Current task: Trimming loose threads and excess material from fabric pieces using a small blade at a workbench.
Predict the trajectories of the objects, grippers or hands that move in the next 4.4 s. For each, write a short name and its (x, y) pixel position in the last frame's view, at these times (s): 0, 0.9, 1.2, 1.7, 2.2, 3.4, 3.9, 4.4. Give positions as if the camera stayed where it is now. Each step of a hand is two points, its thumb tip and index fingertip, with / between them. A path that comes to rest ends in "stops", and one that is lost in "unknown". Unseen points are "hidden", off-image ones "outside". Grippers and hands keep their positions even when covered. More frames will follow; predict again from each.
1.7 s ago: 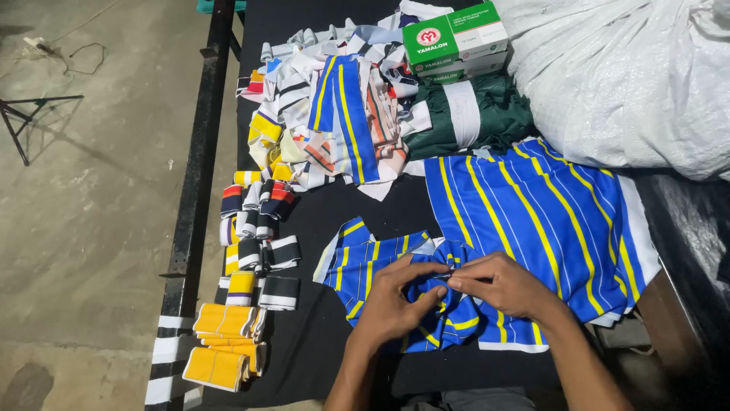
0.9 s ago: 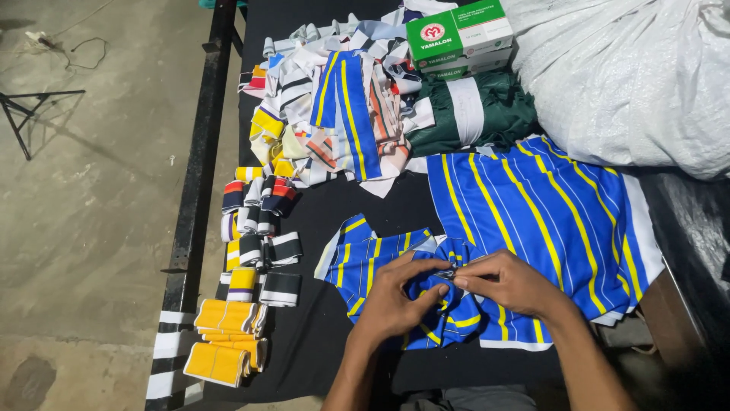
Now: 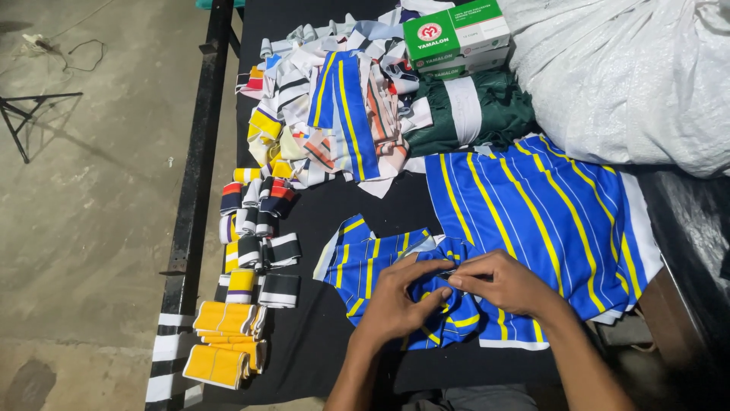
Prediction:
small thread snips: (468, 275) (467, 276) (468, 277) (469, 276) (476, 264) stops
blue collar strip with yellow stripe: (429, 284) (431, 287) (432, 285) (432, 285) (432, 271) (426, 263) (428, 265) (432, 273)
left hand: (450, 291)/(453, 264) (452, 293)/(455, 267) (452, 292)/(454, 266) (451, 292)/(454, 263) (435, 281)/(436, 247) (408, 256)/(430, 244) (402, 251)/(416, 229) (421, 271)/(435, 268)
right hand: (450, 283)/(448, 292) (450, 284)/(467, 300) (454, 286)/(449, 295) (456, 286)/(446, 287) (457, 271)/(454, 273) (453, 263)/(451, 265) stops

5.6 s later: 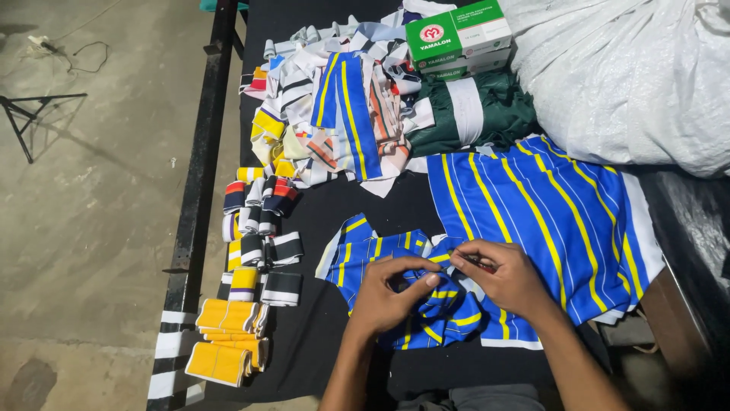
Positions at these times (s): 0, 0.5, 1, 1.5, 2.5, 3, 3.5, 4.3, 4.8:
small thread snips: (477, 263) (473, 262) (473, 273) (481, 279) (483, 275) stops
left hand: (437, 276)/(439, 273) (440, 282)/(445, 270) (437, 279)/(435, 255) (440, 283)/(444, 268) (448, 286)/(452, 264) (450, 286)/(452, 263) (451, 283)/(453, 260) (450, 282)/(450, 259) (446, 280)/(447, 257)
right hand: (453, 264)/(451, 260) (450, 263)/(449, 258) (458, 282)/(448, 273) (466, 290)/(452, 281) (467, 283)/(456, 274) (466, 282)/(456, 273) (464, 284)/(455, 271) (463, 281)/(454, 269) (462, 277)/(450, 268)

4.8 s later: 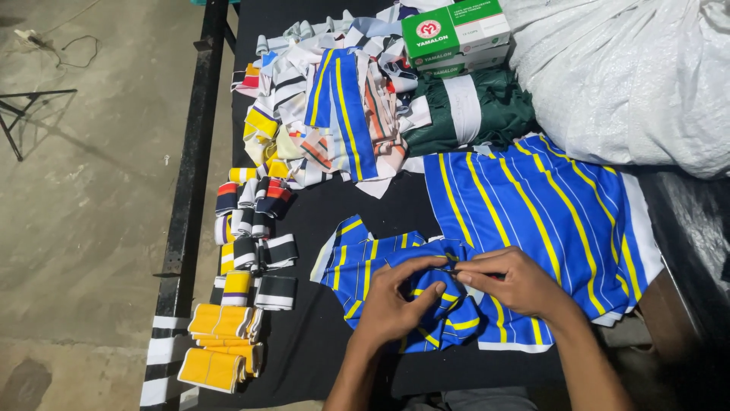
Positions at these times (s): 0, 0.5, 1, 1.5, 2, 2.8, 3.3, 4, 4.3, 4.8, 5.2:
left hand: (444, 285)/(446, 262) (447, 286)/(449, 263) (450, 290)/(452, 265) (443, 282)/(450, 266) (446, 289)/(449, 271) (451, 294)/(452, 272) stops
right hand: (460, 281)/(448, 272) (459, 284)/(449, 275) (458, 283)/(447, 275) (464, 284)/(454, 273) (462, 291)/(452, 279) (457, 289)/(478, 303) (463, 287)/(452, 280) (453, 292)/(477, 306) (455, 293)/(483, 305) (454, 292)/(490, 301) (450, 292)/(478, 307)

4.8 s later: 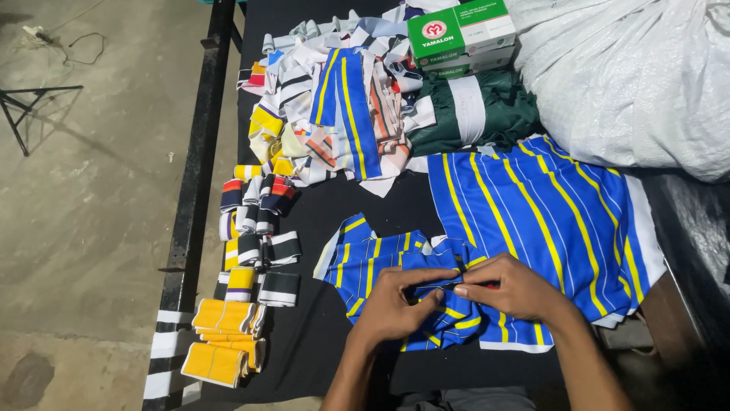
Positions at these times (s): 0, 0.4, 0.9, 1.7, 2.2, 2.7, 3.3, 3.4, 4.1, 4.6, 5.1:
blue collar strip with yellow stripe: (429, 287) (429, 286) (430, 287) (432, 287) (423, 272) (422, 267) (424, 276) stops
left hand: (440, 292)/(456, 275) (440, 293)/(456, 275) (442, 295)/(457, 274) (443, 296)/(459, 273) (437, 280)/(432, 260) (436, 275)/(442, 244) (439, 283)/(445, 263) (441, 283)/(446, 264) (449, 288)/(451, 267) stops
right hand: (454, 292)/(490, 301) (451, 292)/(478, 306) (453, 291)/(485, 302) (451, 292)/(474, 306) (465, 288)/(452, 278) (466, 282)/(446, 271) (466, 279)/(449, 269) (467, 280)/(449, 270) (459, 285)/(448, 280) (458, 284)/(446, 281) (462, 284)/(453, 277)

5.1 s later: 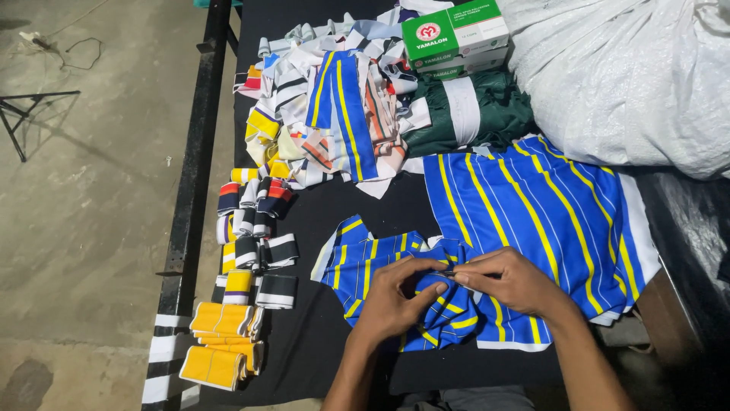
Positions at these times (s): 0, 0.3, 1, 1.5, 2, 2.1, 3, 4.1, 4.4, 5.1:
left hand: (446, 287)/(445, 266) (430, 274)/(437, 263) (437, 278)/(439, 264) (443, 285)/(444, 270) (444, 286)/(445, 269) (443, 287)/(446, 270) (446, 288)/(449, 269) stops

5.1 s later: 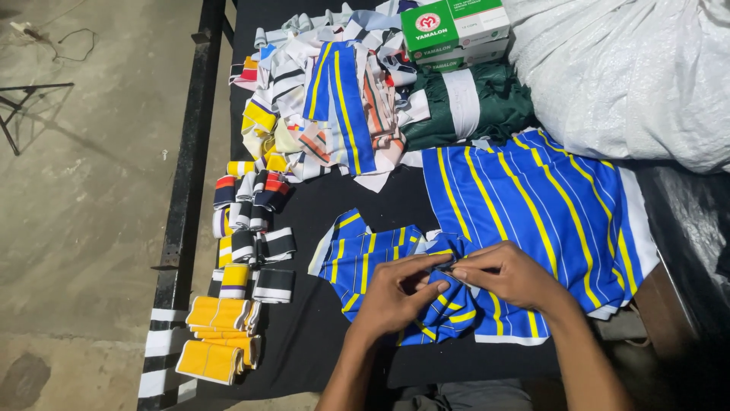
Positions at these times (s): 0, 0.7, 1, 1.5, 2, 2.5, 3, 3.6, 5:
small thread snips: (472, 269) (472, 268) (471, 269) (473, 267) (488, 241) (475, 255) stops
blue collar strip with yellow stripe: (430, 273) (430, 272) (431, 273) (416, 266) (400, 263) (406, 285) (360, 276) (451, 301) (349, 153)
blue jersey with yellow stripes: (448, 304) (448, 302) (447, 303) (445, 302) (422, 291) stops
left hand: (449, 286)/(449, 256) (447, 287)/(449, 255) (447, 290)/(455, 258) (433, 273)/(439, 247) (385, 238)/(370, 242) (382, 284)/(402, 291) (225, 227)/(228, 214) (460, 395)/(453, 255) (365, 236)/(359, 218)
right hand: (456, 278)/(447, 273) (457, 274)/(444, 269) (454, 271)/(434, 265) (459, 273)/(443, 258) (472, 240)/(468, 218) (420, 317)/(405, 278) (488, 331)/(482, 330) (489, 317)/(472, 296) (377, 121)/(365, 104)

